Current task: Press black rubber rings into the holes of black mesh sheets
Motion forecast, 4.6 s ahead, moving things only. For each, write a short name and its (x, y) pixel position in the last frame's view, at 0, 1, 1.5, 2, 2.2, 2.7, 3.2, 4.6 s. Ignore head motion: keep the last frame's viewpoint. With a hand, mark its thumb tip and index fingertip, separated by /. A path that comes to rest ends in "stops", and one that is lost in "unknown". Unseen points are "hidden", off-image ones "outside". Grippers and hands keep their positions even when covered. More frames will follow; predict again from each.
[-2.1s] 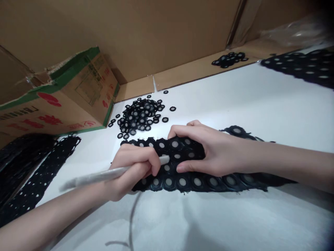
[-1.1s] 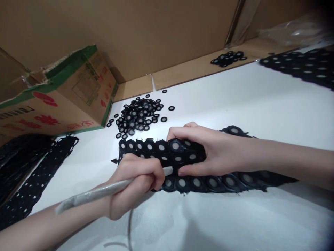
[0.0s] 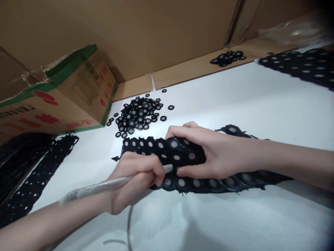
white pen-shaped tool: (116, 183) (107, 209) (107, 211) (116, 194) (116, 193) (120, 179) (115, 148) (121, 157)
black rubber sheet with rings: (200, 177) (199, 168) (199, 168) (199, 167) (199, 167) (207, 175) (201, 166) (199, 167)
left hand: (150, 170)/(153, 189) (151, 185)/(154, 213) (151, 188)/(152, 215) (156, 189)/(148, 211) (154, 189)/(148, 212) (151, 188)/(151, 211) (140, 143)/(142, 156) (146, 147)/(147, 163)
right hand: (179, 176)/(171, 150) (181, 191)/(166, 152) (182, 191)/(163, 152) (183, 191)/(163, 151) (183, 190)/(161, 148) (184, 180)/(172, 145) (165, 139)/(167, 141) (167, 140)/(166, 143)

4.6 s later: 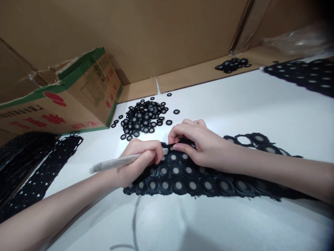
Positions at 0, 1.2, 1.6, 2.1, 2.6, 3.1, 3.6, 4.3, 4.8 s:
white pen-shaped tool: (128, 160) (120, 172) (122, 173) (124, 171) (121, 179) (112, 194) (115, 194) (122, 185) (121, 181)
black rubber sheet with rings: (208, 174) (209, 178) (209, 178) (210, 178) (210, 182) (213, 180) stops
left hand: (154, 151)/(155, 167) (149, 157)/(154, 175) (151, 159)/(152, 177) (154, 161)/(153, 179) (150, 162)/(155, 178) (153, 175)/(155, 199) (153, 175)/(155, 198) (158, 177)/(151, 199) (155, 177)/(148, 198)
right hand: (174, 144)/(173, 147) (175, 157)/(176, 150) (176, 158)/(177, 150) (176, 159)/(176, 151) (173, 175)/(177, 153) (177, 176)/(180, 154) stops

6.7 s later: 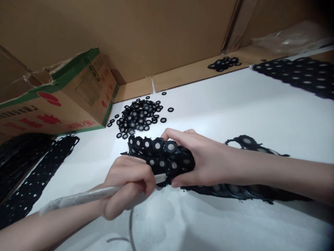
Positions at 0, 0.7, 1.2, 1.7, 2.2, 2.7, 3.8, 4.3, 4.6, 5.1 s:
white pen-shaped tool: (104, 193) (109, 178) (114, 176) (122, 170) (114, 144) (116, 148) (114, 152) (111, 157) (113, 158) (111, 154)
black rubber sheet with rings: (193, 166) (192, 166) (192, 166) (206, 168) (200, 162) (198, 163) stops
left hand: (147, 178)/(143, 200) (145, 173)/(136, 191) (148, 177)/(136, 195) (148, 178)/(146, 194) (138, 144)/(139, 154) (139, 142)/(141, 152) (139, 146)/(141, 158) (138, 150)/(139, 165) stops
right hand: (170, 186)/(162, 148) (172, 187)/(162, 149) (172, 187)/(160, 148) (180, 175)/(165, 143) (156, 139)/(161, 140) (162, 140)/(164, 140) (160, 152)/(161, 141) stops

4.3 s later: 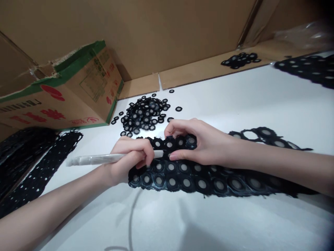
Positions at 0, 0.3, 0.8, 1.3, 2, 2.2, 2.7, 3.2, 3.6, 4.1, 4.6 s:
white pen-shaped tool: (115, 158) (116, 159) (114, 155) (117, 161) (115, 166) (117, 162) (119, 164) (117, 161) (118, 166) (114, 171) (114, 171)
black rubber sheet with rings: (211, 172) (212, 171) (212, 172) (214, 175) (214, 173) (214, 173) (216, 173) (216, 174) (217, 178) stops
left hand: (144, 152)/(144, 169) (145, 154)/(141, 171) (143, 154)/(143, 170) (146, 150)/(150, 166) (146, 159)/(146, 178) (145, 161)/(142, 177) (146, 164)/(142, 180) (145, 162)/(143, 179) (146, 158)/(148, 177) (146, 167)/(146, 187) (147, 168)/(141, 187)
right hand: (169, 155)/(168, 140) (169, 156)/(168, 141) (170, 156)/(168, 141) (170, 167)/(165, 136) (172, 164)/(166, 136) (173, 164)/(166, 136) (172, 168)/(165, 137) (172, 166)/(165, 137) (172, 178)/(162, 137) (174, 177)/(161, 137) (175, 176)/(161, 138)

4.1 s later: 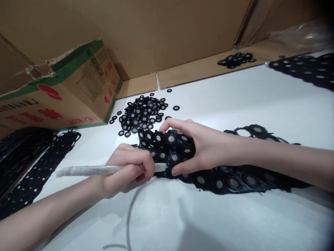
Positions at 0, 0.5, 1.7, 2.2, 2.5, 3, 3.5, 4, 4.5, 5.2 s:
white pen-shaped tool: (111, 169) (112, 169) (109, 155) (112, 150) (111, 147) (111, 147) (114, 154) (117, 161) (123, 167) (117, 168)
black rubber sheet with rings: (213, 173) (213, 174) (218, 173) (220, 168) (220, 165) (219, 167) (216, 169) stops
left hand: (143, 165)/(143, 185) (144, 166)/(139, 185) (136, 160)/(131, 175) (138, 147)/(141, 162) (137, 145)/(140, 158) (135, 144)/(139, 156) (143, 149)/(146, 161) (147, 149)/(153, 162) (150, 153)/(152, 169) (147, 151)/(153, 166)
right hand: (171, 174)/(159, 136) (172, 174)/(158, 137) (180, 179)/(167, 145) (173, 159)/(178, 154) (178, 157)/(188, 152) (179, 159)/(186, 155) (167, 147)/(169, 146) (170, 146)/(175, 146) (172, 148)/(176, 149) (168, 151)/(171, 146)

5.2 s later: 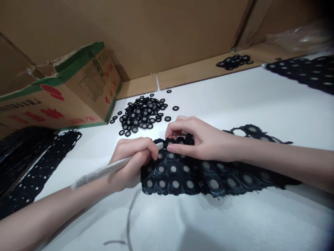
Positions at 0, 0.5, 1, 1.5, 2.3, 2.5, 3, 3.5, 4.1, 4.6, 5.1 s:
left hand: (147, 149)/(153, 164) (147, 154)/(153, 173) (145, 153)/(147, 172) (147, 155)/(146, 173) (145, 158)/(144, 177) (148, 158)/(148, 178) (147, 159)/(141, 177) (149, 162)/(142, 179) stops
right hand: (167, 149)/(170, 145) (168, 157)/(175, 147) (168, 157)/(170, 145) (169, 157)/(173, 147) (171, 166)/(188, 152) (172, 166)/(189, 151) (172, 166)/(191, 149) (171, 166)/(191, 149) (172, 165)/(191, 148) (172, 165)/(191, 149) (171, 171)/(190, 149)

